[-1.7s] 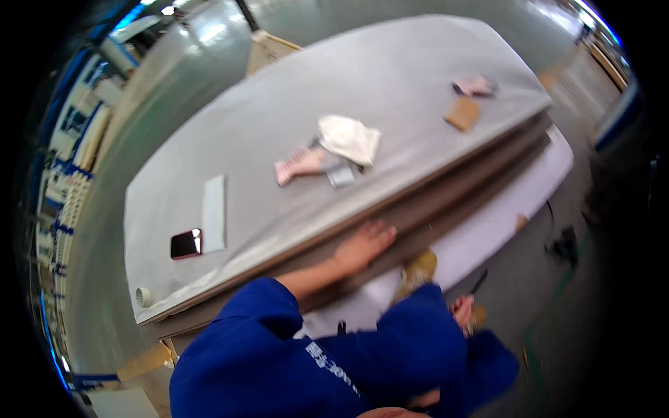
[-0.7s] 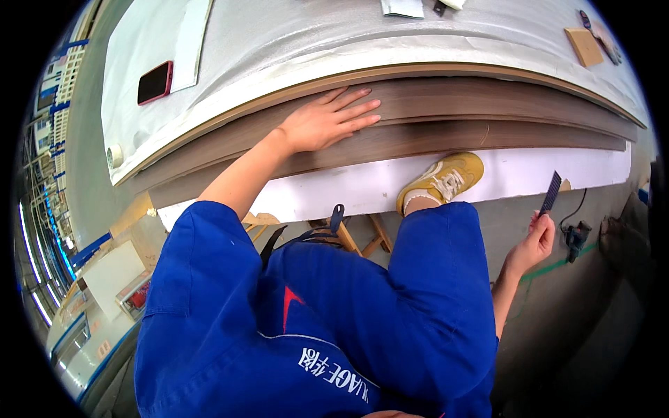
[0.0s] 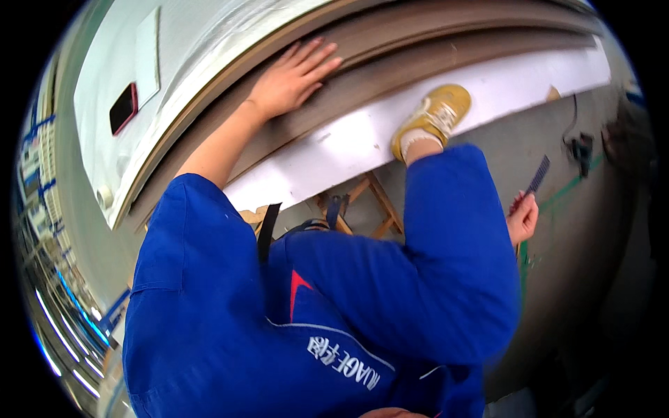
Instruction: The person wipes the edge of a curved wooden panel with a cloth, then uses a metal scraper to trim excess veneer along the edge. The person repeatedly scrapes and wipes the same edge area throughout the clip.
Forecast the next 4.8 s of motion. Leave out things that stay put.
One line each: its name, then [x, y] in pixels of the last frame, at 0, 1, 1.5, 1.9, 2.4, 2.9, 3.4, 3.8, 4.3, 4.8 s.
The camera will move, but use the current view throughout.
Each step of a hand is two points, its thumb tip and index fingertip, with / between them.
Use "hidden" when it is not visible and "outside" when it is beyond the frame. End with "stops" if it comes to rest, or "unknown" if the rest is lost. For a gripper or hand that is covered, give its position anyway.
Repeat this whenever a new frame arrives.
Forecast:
metal scraper blade: [537, 177] [568, 176] [568, 154] [567, 155] [548, 125] [561, 117] [449, 45] [409, 22] stops
left hand: [317, 83]/[341, 60] [310, 91]/[328, 64] [291, 209]/[294, 199] [314, 201]/[318, 196] [344, 74]/[346, 39] [343, 57]/[368, 28] [352, 58]/[381, 36] [361, 51]/[383, 22] [386, 32]/[402, 6] [384, 30]/[402, 8]
right hand: [527, 198]/[519, 194] [560, 199]/[551, 194] [562, 174]/[554, 170] [563, 175]/[553, 173] [548, 150]/[537, 146] [550, 144]/[536, 137] [455, 64]/[442, 68] [424, 34]/[418, 46] [420, 27]/[419, 40] [418, 24]/[419, 37]

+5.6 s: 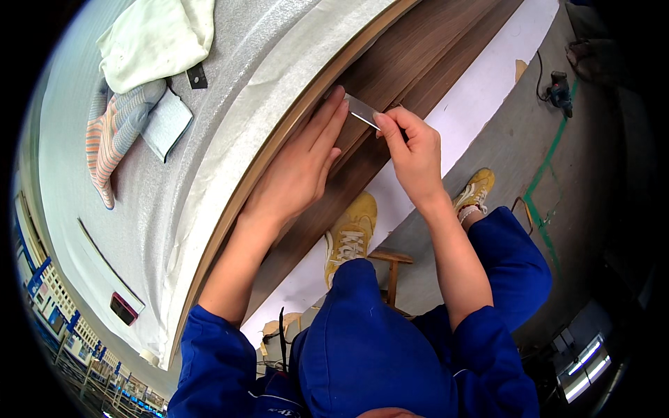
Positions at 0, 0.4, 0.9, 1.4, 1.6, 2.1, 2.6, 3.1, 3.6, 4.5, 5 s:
metal scraper blade: [362, 112] [350, 122] [343, 130] [337, 140] [335, 144] [324, 158] [335, 138] [328, 153] [324, 161] [305, 186] [437, 133]
left hand: [335, 150]/[349, 102] [323, 163]/[335, 115] [317, 170]/[329, 122] unknown
right hand: [378, 117]/[382, 130] [367, 130]/[373, 140] [361, 137]/[367, 148] [353, 148]/[362, 157] [351, 152]/[359, 161] [340, 166]/[349, 174] [352, 147]/[359, 157] [343, 160]/[351, 170] [337, 170]/[345, 179] [320, 196]/[328, 203] [440, 166]/[427, 173]

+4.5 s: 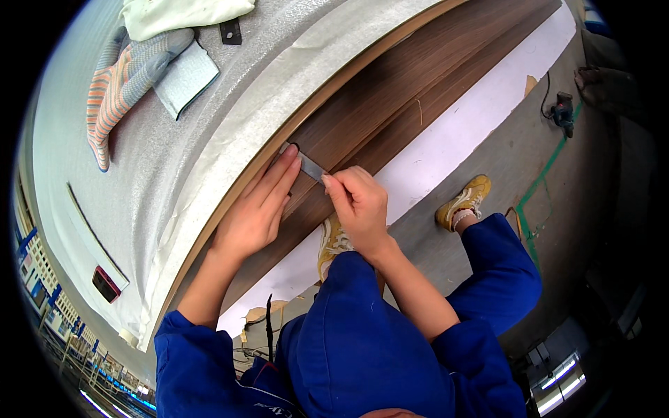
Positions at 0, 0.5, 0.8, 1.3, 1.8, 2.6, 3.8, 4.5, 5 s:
metal scraper blade: [313, 168] [450, 132] [457, 132] [460, 134] [452, 135] [452, 151] [401, 176] [325, 140] [333, 142]
left hand: [283, 198]/[298, 159] [319, 185]/[341, 149] [310, 186]/[348, 155] [311, 182]/[343, 154] [339, 153]/[323, 152] [289, 212]/[301, 186] [291, 221]/[299, 202] [296, 191]/[301, 146] [317, 187]/[327, 138]
right hand: [327, 179]/[334, 188] [448, 164]/[435, 169] [456, 165]/[442, 171] [461, 165]/[447, 176] [455, 166]/[441, 170] [452, 182]/[437, 184] [410, 201]/[393, 206] [344, 153]/[346, 167] [348, 149]/[350, 161]

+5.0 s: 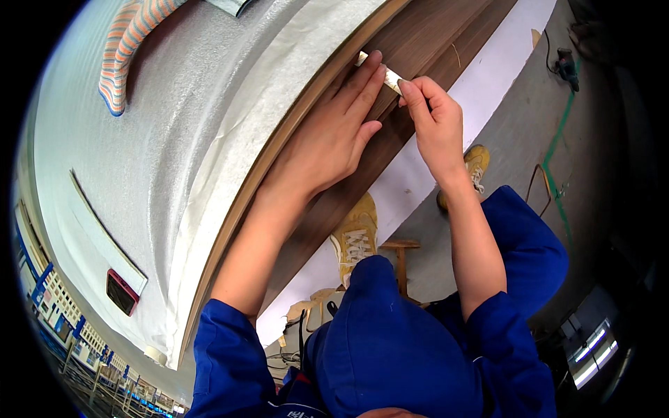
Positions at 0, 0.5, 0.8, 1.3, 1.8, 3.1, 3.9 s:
metal scraper blade: [388, 76] [383, 82] [381, 89] [373, 102] [364, 114] [365, 112] [352, 133]
right hand: [403, 85]/[404, 101] [397, 91]/[399, 107] [393, 97]/[394, 111] [385, 106]/[388, 120] [378, 117]/[382, 129] [379, 118]/[383, 129] [364, 140]/[370, 150]

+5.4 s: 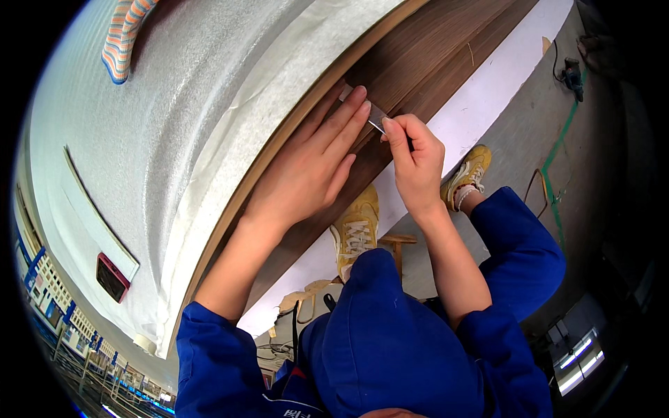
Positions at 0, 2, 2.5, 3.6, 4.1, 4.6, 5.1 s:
metal scraper blade: [374, 115] hidden [325, 171] [298, 198] [336, 154] [318, 178] [301, 189]

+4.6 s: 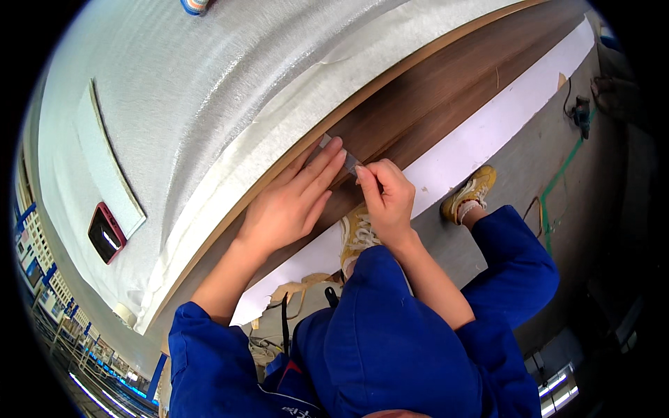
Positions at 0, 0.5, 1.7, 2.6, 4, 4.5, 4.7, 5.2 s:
metal scraper blade: [349, 162] [329, 170] [419, 210] [347, 152] [342, 150] [335, 155] stops
left hand: [324, 192]/[342, 153] [310, 215]/[312, 165] [287, 209]/[298, 186] [293, 214]/[323, 196] [316, 187]/[329, 145] [309, 190]/[322, 150] [306, 191]/[322, 152] [303, 193]/[317, 155]
right hand: [358, 170]/[364, 178] [344, 178]/[350, 186] [426, 232]/[408, 239] [366, 179]/[359, 190] [355, 161]/[356, 172] [348, 166]/[351, 177] stops

